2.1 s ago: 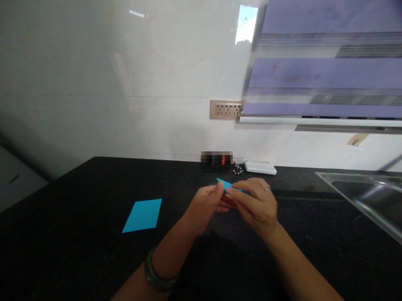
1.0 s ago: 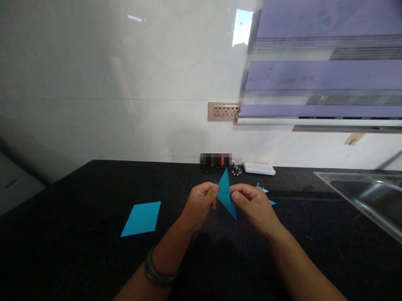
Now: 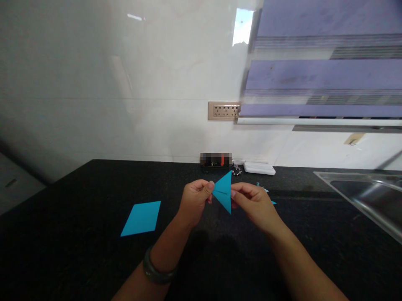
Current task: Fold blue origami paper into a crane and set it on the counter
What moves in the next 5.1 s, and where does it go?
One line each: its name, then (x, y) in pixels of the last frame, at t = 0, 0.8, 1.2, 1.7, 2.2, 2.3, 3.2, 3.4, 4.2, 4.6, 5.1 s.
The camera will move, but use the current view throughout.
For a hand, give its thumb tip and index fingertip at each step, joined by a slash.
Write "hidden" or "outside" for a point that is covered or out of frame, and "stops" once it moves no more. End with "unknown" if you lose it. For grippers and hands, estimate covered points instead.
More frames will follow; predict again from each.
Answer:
folded blue origami paper: (224, 192) (233, 201) (234, 202) (238, 199) (230, 184) (232, 185) (241, 193) (241, 193) (229, 181) (230, 180) (223, 180)
left hand: (214, 184)/(212, 196) (224, 188)/(226, 203) (225, 190)/(226, 203) (232, 199)/(231, 205) (229, 191)/(232, 199) (230, 193)/(234, 202) (242, 204)/(242, 215) (241, 205)/(237, 216) (229, 193)/(231, 203) (231, 193)/(231, 202) (224, 191)/(220, 200)
right hand: (230, 193)/(225, 193) (232, 197)/(225, 196) (231, 199)/(226, 190) (233, 196)/(230, 191) (231, 190)/(229, 190) (228, 193)/(230, 197) (243, 182)/(244, 188) (244, 181)/(244, 187) (240, 183)/(243, 191) (232, 189)/(236, 199) (225, 195)/(226, 201)

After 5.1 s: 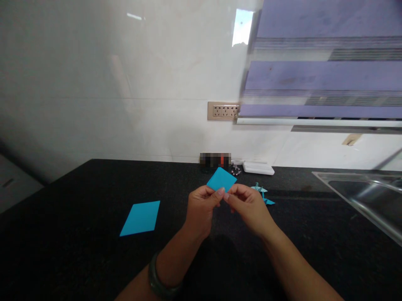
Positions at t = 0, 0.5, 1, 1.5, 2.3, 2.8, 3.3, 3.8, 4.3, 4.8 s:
folded blue origami paper: (222, 180) (222, 181) (229, 187) (232, 191) (228, 185) (231, 187) (232, 189) (226, 183) (224, 190) (224, 189)
left hand: (223, 190)/(219, 200) (203, 175)/(207, 181) (230, 193)/(229, 199) (230, 194)/(230, 198) (227, 191)/(231, 192) (229, 193)/(234, 191) (231, 193)/(235, 194) (224, 188)/(226, 197) (219, 185)/(223, 190) (219, 184)/(224, 188)
right hand: (224, 195)/(225, 200) (225, 195)/(232, 205) (228, 194)/(228, 192) (241, 182)/(238, 182) (241, 182)/(236, 187) (241, 183)/(237, 190) (242, 183)/(238, 189) (232, 188)/(235, 186) (233, 188)/(238, 181) (234, 189)/(236, 188)

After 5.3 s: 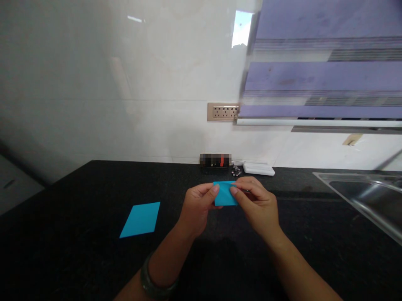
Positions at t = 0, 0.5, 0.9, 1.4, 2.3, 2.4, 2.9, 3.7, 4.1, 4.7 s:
folded blue origami paper: (225, 193) (223, 197) (221, 199) (220, 200) (220, 197) (220, 197) (218, 200) (218, 196) (226, 195) (218, 189)
left hand: (219, 187)/(225, 189) (218, 186)/(223, 190) (218, 186)/(221, 194) (217, 185)/(221, 195) (217, 187)/(219, 193) (218, 187)/(220, 193) (216, 185)/(216, 199) (214, 185)/(214, 190) (222, 190)/(221, 196) (215, 185)/(215, 192)
right hand: (234, 191)/(232, 187) (235, 198)/(226, 192) (234, 203)/(223, 199) (232, 206)/(222, 200) (223, 199)/(230, 206) (223, 199)/(229, 206) (222, 202)/(231, 211) (225, 196)/(228, 205) (232, 189)/(232, 197) (228, 205)/(226, 194)

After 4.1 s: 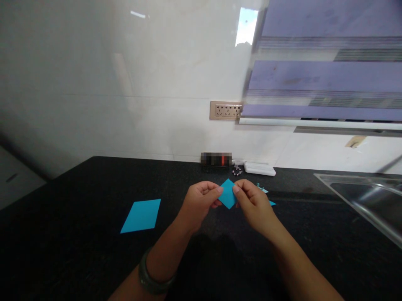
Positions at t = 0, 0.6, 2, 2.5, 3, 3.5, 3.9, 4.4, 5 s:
folded blue origami paper: (227, 194) (220, 187) (220, 184) (223, 192) (226, 195) (227, 195) (227, 195) (223, 196) (228, 210)
left hand: (224, 189)/(223, 195) (218, 183)/(217, 191) (218, 184)/(220, 183) (223, 187)/(224, 189) (223, 189)/(224, 192) (223, 190)/(223, 192) (225, 190)/(223, 193) (218, 182)/(219, 200) (229, 199)/(227, 207)
right hand: (234, 188)/(234, 196) (230, 204)/(228, 193) (225, 194)/(225, 200) (225, 193)/(229, 198) (221, 198)/(227, 205) (219, 202)/(225, 208) (219, 203)/(226, 209) (220, 204)/(226, 210) (228, 194)/(228, 199)

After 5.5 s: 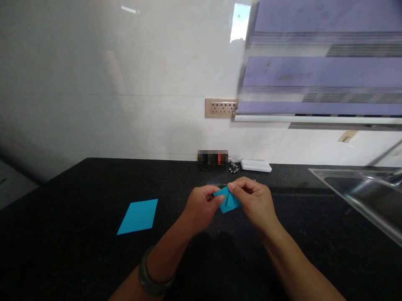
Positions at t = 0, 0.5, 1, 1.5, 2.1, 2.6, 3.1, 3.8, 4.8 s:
folded blue origami paper: (228, 200) (230, 195) (232, 190) (231, 189) (223, 184) (222, 195) (228, 195) (232, 203) (218, 193)
left hand: (226, 197)/(227, 200) (227, 199)/(228, 201) (226, 193)/(225, 193) (222, 186)/(226, 195) (219, 184)/(217, 195) (225, 191)/(224, 196) (230, 198)/(225, 208) (234, 204)/(237, 217) (218, 185)/(219, 185)
right hand: (230, 186)/(230, 191) (236, 181)/(236, 186) (239, 178)/(237, 183) (238, 179)/(237, 184) (222, 189)/(222, 195) (225, 188)/(227, 192) (227, 187)/(228, 196) (233, 204)/(231, 202) (223, 190)/(224, 191)

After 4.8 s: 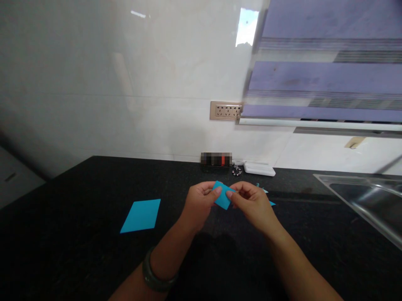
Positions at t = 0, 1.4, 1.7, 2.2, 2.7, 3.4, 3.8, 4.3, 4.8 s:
right hand: (228, 193)/(229, 193) (231, 200)/(222, 190) (231, 204)/(221, 195) (230, 205)/(221, 196) (226, 198)/(228, 195) (226, 197)/(226, 201) (225, 198)/(226, 203) (225, 198)/(226, 202) (226, 194)/(223, 199)

